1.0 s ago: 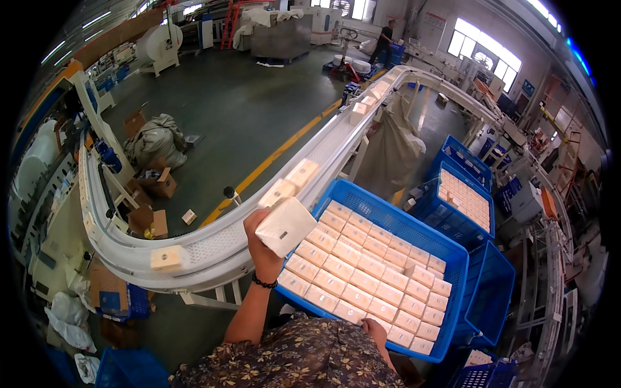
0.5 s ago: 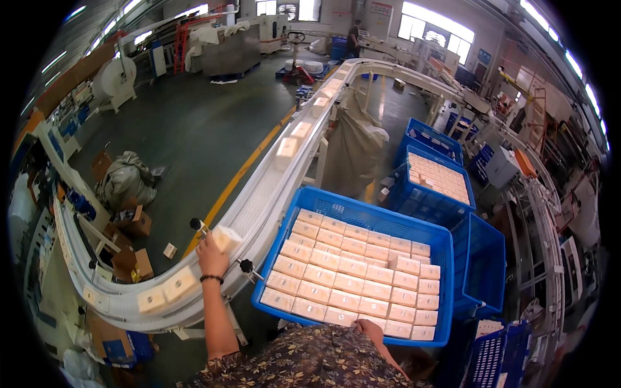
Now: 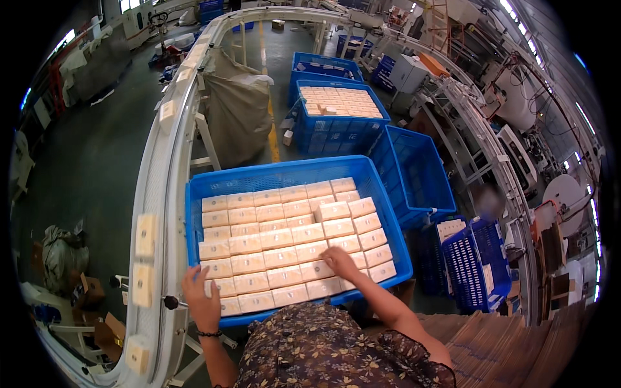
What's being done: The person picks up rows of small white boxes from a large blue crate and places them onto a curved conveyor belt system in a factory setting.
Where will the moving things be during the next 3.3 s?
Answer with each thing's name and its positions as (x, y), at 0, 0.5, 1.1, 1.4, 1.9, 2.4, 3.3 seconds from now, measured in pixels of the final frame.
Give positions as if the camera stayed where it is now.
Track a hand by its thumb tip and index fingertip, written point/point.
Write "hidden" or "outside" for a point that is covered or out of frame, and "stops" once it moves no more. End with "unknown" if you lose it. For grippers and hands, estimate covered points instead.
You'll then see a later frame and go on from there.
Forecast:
small white box: (245, 243) (245, 243) (243, 249) (227, 191) (126, 268) (138, 318) hidden
small white box: (333, 210) (328, 215) (330, 212) (345, 179) (348, 222) (279, 262) (143, 297)
small white box: (339, 228) (339, 228) (350, 212) (357, 201) (345, 264) (297, 299) (304, 298)
left hand: (208, 285)/(202, 269) (232, 258)/(223, 241) (240, 260)/(230, 245) (223, 215)/(203, 197) (153, 239)/(134, 240) (164, 269)/(135, 258) (153, 304)/(130, 294)
right hand: (323, 259)/(322, 255) (339, 223)/(336, 203) (340, 221)/(344, 207) (355, 191)/(360, 186) (369, 236)/(356, 225) (302, 270)/(297, 255) (314, 298)/(307, 269)

